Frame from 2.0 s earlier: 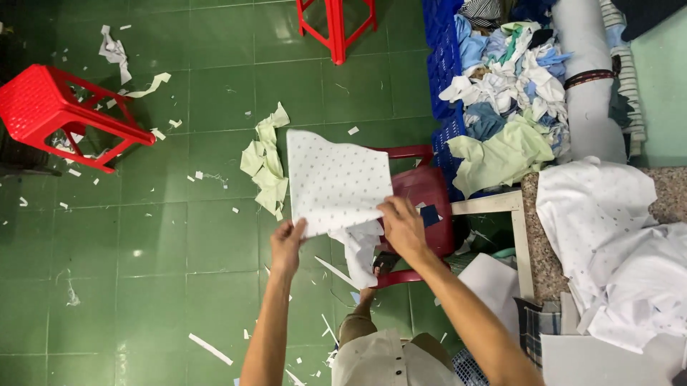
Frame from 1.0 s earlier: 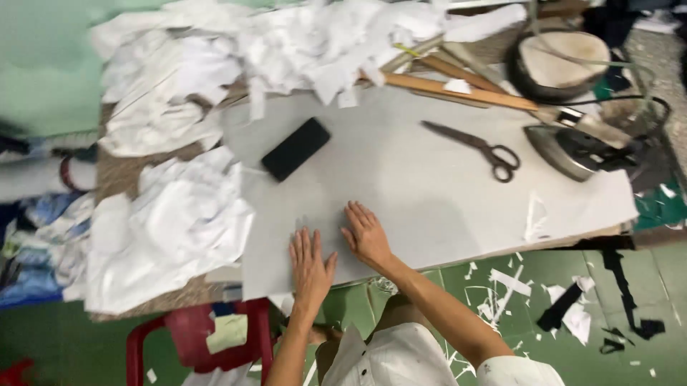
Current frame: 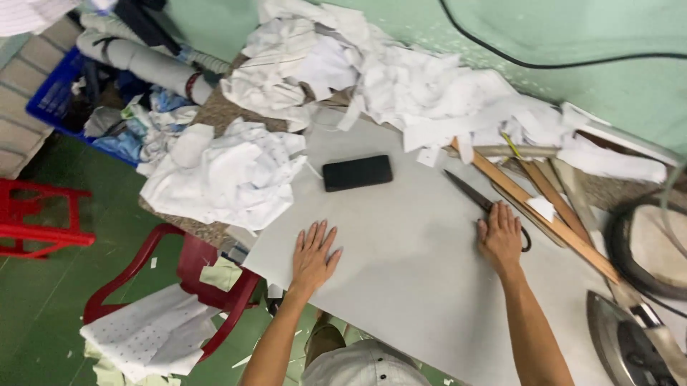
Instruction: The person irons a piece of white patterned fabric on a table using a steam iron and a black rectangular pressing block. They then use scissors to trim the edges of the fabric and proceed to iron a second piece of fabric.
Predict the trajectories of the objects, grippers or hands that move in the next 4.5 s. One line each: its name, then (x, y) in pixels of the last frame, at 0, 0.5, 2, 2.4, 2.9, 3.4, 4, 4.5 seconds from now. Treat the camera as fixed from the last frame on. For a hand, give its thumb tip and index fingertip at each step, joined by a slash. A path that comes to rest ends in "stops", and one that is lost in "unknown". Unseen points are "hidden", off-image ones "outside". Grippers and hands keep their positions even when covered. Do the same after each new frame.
white dotted fabric piece with a straight edge: hidden hidden (268, 149) (268, 149) (248, 147) (283, 139) (469, 258) (527, 296)
long white fabric piece: (245, 172) (232, 174) (430, 271) (430, 272) (292, 231) (306, 223) (279, 178) (320, 175)
crumpled white fabric piece: hidden hidden hidden hidden hidden (279, 134) (403, 252) (411, 261)
left hand: (341, 251)/(335, 229) (295, 236)/(294, 231) (339, 225)/(334, 212) (371, 248)/(374, 244) (275, 246)/(270, 236) (275, 239)/(278, 221) (326, 208)/(323, 183) (399, 243)/(399, 204)
right hand: (479, 220)/(494, 204) (276, 218)/(284, 206) (560, 304)/(560, 303) (450, 289)/(453, 273) (274, 163)/(276, 153) (298, 139)/(306, 141) (483, 276)/(492, 272) (587, 337)/(593, 331)

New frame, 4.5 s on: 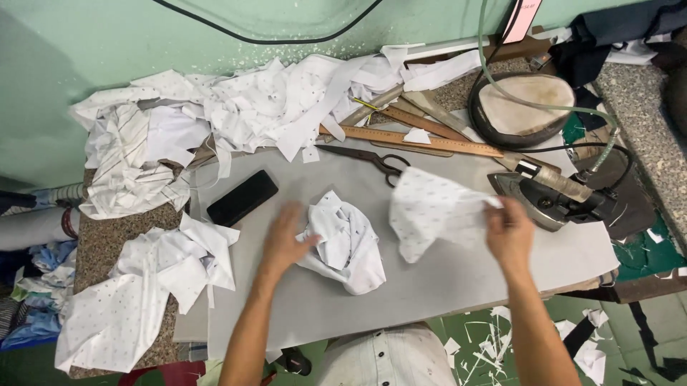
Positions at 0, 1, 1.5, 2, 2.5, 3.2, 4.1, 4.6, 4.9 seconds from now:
steam iron: (547, 196) (547, 196) (547, 196) (547, 196) (547, 196) (547, 196) (545, 189) (544, 203) (459, 270)
white dotted fabric piece with a straight edge: (432, 209) (407, 233) (387, 174) (378, 249) (366, 266) (374, 285) (367, 284) stops
crumpled white fabric piece: (343, 242) (138, 198) stops
left hand: (321, 236)/(300, 204) (357, 268)/(346, 256) (313, 195)/(314, 194) (279, 277)/(282, 269) (325, 294)/(305, 275) (332, 327)/(309, 304) (528, 288)/(501, 257) (458, 289)/(434, 264) (347, 282)/(326, 263)
right hand: (491, 209)/(492, 201) (400, 224)/(401, 206) (472, 165)/(485, 169) (413, 301)/(413, 287) (428, 303)/(433, 271) (422, 316)/(430, 285) (575, 202)/(582, 179) (534, 195)/(540, 190) (441, 280)/(440, 255)

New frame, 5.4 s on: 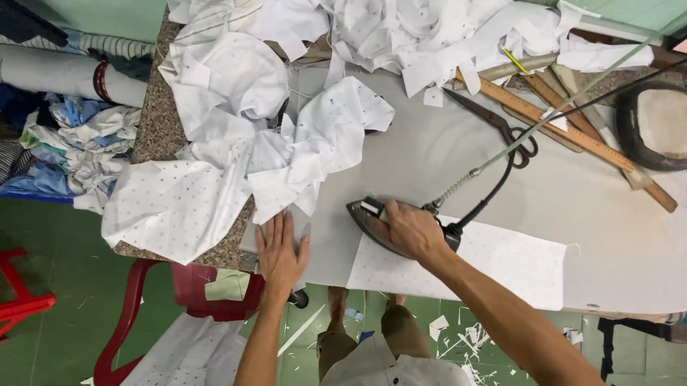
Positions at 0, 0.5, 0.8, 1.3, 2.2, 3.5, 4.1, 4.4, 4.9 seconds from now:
steam iron: (397, 228) (393, 229) (467, 246) (571, 264) (572, 259) (573, 255) (574, 260) (491, 267) (389, 220)
black rectangular pressing block: hidden hidden hidden hidden (366, 117) (488, 251) (411, 240) (317, 238) (304, 240)
long white fabric piece: (317, 145) (317, 145) (317, 145) (317, 145) (294, 148) stops
left hand: (307, 237)/(290, 214) (349, 249)/(336, 223) (412, 234)/(400, 204) (418, 234)/(405, 202) (370, 140)/(365, 112) (512, 275)/(524, 249) (435, 253)/(437, 228) (337, 238)/(319, 226) (321, 239)/(300, 229)
right hand: (373, 223)/(392, 215) (366, 211)/(387, 209) (452, 221)/(467, 229) (564, 236)/(577, 246) (574, 228)/(584, 242) (568, 235)/(582, 241) (564, 258)/(573, 245) (474, 276)/(481, 259) (363, 218)/(379, 203)

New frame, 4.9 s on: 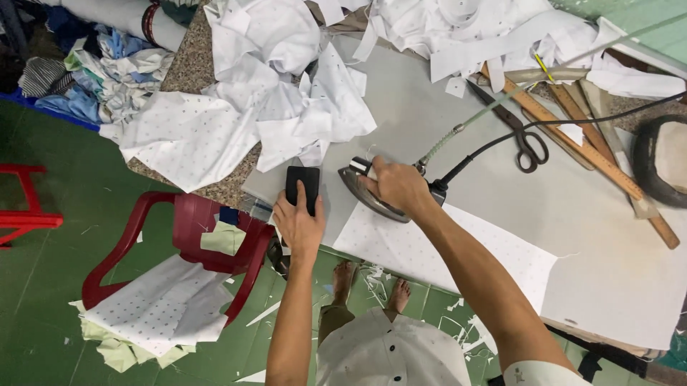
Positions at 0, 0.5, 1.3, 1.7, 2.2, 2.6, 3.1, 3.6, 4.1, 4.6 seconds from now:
steam iron: (386, 190) (435, 217) (637, 278) (663, 272) (665, 275) (665, 275) (663, 279) (621, 290) (605, 305) (588, 299)
black rectangular pressing block: (302, 196) (306, 198) (495, 253) (484, 199) (476, 178) stops
white dotted fabric piece with a straight edge: (442, 252) (442, 252) (442, 252) (442, 252) (441, 245) (444, 258) (419, 251) stops
left hand: (318, 197)/(300, 182) (325, 206)/(314, 185) (515, 273)/(532, 260) (501, 221)/(517, 206) (415, 204)/(417, 186) (398, 208)/(400, 206) (437, 260)/(439, 253) (532, 299)/(527, 270) (540, 297)/(531, 265) (543, 297)/(533, 263)
right hand: (361, 181)/(380, 172) (422, 191)/(436, 199) (643, 254)/(652, 262) (656, 251)/outside (531, 254)/(537, 242) (540, 263)/(543, 260) (673, 273)/(681, 261) (640, 290)/(652, 289) (611, 309)/(619, 287) (595, 308)/(599, 286)

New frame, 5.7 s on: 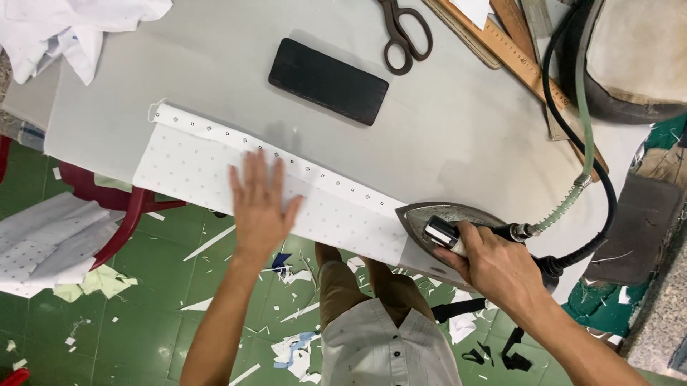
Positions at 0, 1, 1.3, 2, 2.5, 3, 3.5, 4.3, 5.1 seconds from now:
steam iron: (464, 242) (436, 223) (445, 228) (421, 213) (407, 204) (407, 202) (405, 201) (368, 177) (369, 176)
left hand: (302, 193)/(281, 157) (359, 223)/(355, 183) (340, 219)/(327, 179) (352, 226)/(348, 187) (290, 167)/(266, 130) (277, 173)/(265, 136) (306, 193)/(295, 154) (277, 168)/(264, 134) (249, 157)/(238, 123)
right hand: (444, 252)/(461, 231) (410, 230)/(428, 207) (420, 242)/(436, 215) (392, 224)/(409, 199) (373, 216)/(392, 186) (374, 218)/(393, 186) (377, 216)/(390, 186) (332, 186)/(354, 164) (334, 190)/(354, 165)

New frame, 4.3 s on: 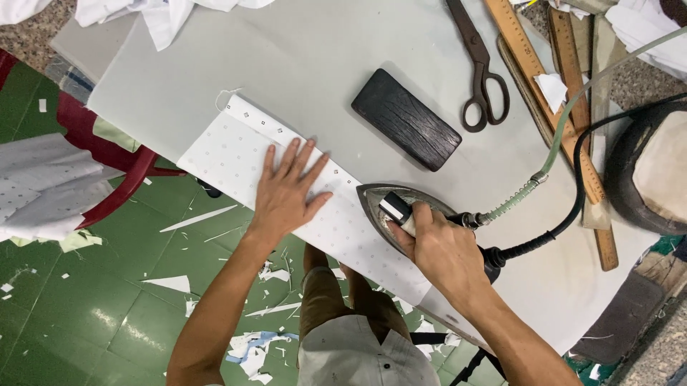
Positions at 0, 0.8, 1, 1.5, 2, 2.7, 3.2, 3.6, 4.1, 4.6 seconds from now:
steam iron: (416, 221) (415, 220) (409, 215) (383, 196) (385, 196) (384, 196) (348, 170) (341, 169) (332, 162) (319, 151)
left hand: (335, 192)/(330, 155) (312, 175)/(310, 139) (311, 173)/(309, 136) (287, 158)/(283, 122) (242, 148)/(235, 138) (281, 166)/(274, 130) (280, 165)/(271, 128) (260, 156)/(249, 120) (260, 155)/(248, 118) (259, 154)/(241, 115)
right hand: (395, 229)/(418, 212) (395, 232)/(418, 213) (392, 224)/(412, 207) (365, 204)/(385, 187) (360, 205)/(386, 184) (367, 204)/(389, 185) (330, 177)/(352, 158) (315, 176)/(341, 154) (304, 166)/(337, 149) (291, 156)/(323, 139)

